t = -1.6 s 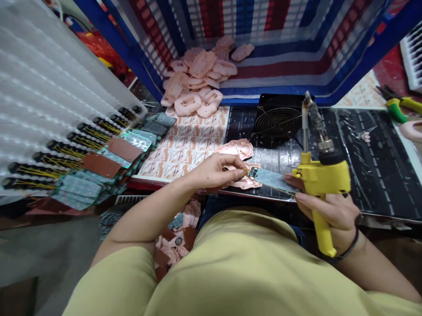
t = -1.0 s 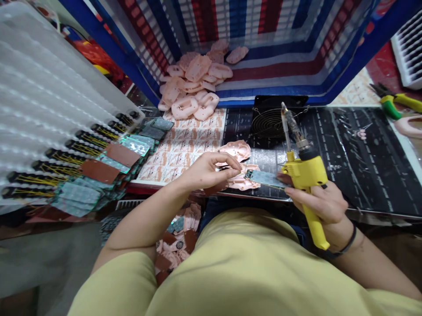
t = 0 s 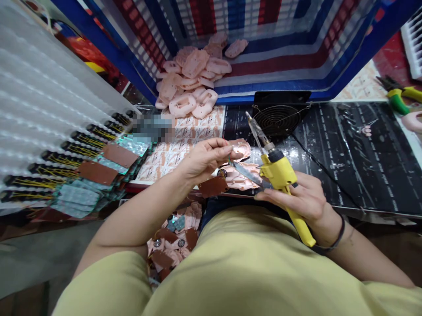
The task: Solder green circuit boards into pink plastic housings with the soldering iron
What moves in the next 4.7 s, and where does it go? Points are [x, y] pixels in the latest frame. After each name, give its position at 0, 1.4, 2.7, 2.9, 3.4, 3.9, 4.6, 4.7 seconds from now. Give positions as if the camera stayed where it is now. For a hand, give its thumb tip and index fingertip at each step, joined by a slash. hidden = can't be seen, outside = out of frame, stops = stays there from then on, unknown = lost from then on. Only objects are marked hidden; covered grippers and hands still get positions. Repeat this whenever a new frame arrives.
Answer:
yellow soldering gun: [279, 173] hidden [303, 166] [302, 166] [291, 166] [294, 165] [306, 169] [296, 174]
green circuit board with brown back: [248, 174] [213, 186] stops
pink housing back shell: [239, 149] [249, 155] [251, 156] stops
left hand: [237, 147]/[225, 150] [239, 153]/[239, 155] [241, 151]/[241, 152] [243, 151]/[242, 153] [242, 151]/[242, 153] [242, 151]/[242, 154] [246, 157]/[242, 158] [247, 158]/[242, 159]

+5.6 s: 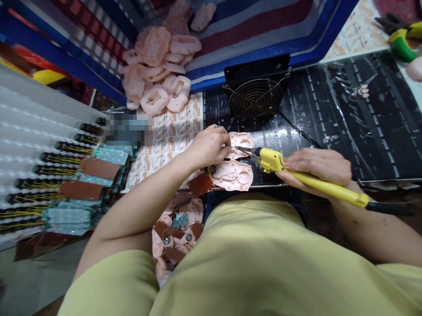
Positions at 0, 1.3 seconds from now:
left hand: [229, 147]/[226, 149] [228, 155]/[229, 127]

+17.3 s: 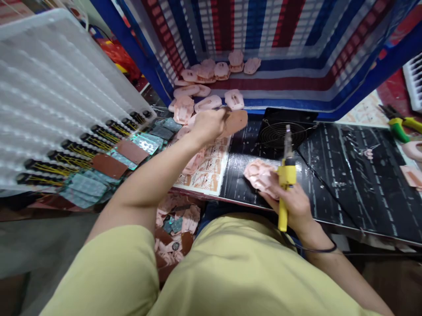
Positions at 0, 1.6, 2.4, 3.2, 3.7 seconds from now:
yellow soldering gun: [287, 176] [287, 174] [277, 172] [277, 162] [279, 165]
pink plastic housing shell: [262, 176] [251, 183] [251, 183] [246, 180] [253, 179]
pink plastic housing shell: [233, 122] [216, 171] stops
green circuit board with yellow wires: hidden hidden hidden [230, 166] [236, 188]
left hand: [226, 121]/[229, 118] [173, 128]/[176, 128] [159, 115]/[159, 118] [219, 155]/[216, 157] [234, 173]/[232, 168]
right hand: [263, 192]/[265, 186] [266, 188]/[261, 180] [264, 185]/[259, 182] [245, 196]/[255, 185] [255, 190]/[261, 189]

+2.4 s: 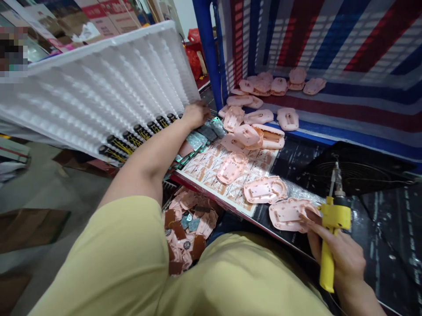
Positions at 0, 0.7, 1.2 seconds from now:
yellow soldering gun: [335, 217] [353, 213] [354, 216]
pink plastic housing shell: [293, 215] [299, 216] [309, 218]
green circuit board with yellow wires: hidden [288, 197] [286, 222]
left hand: [210, 116]/[209, 118] [283, 183]/[270, 179] [291, 205]/[284, 196]
right hand: [310, 224]/[307, 220] [294, 234]/[314, 228] [306, 231]/[320, 236]

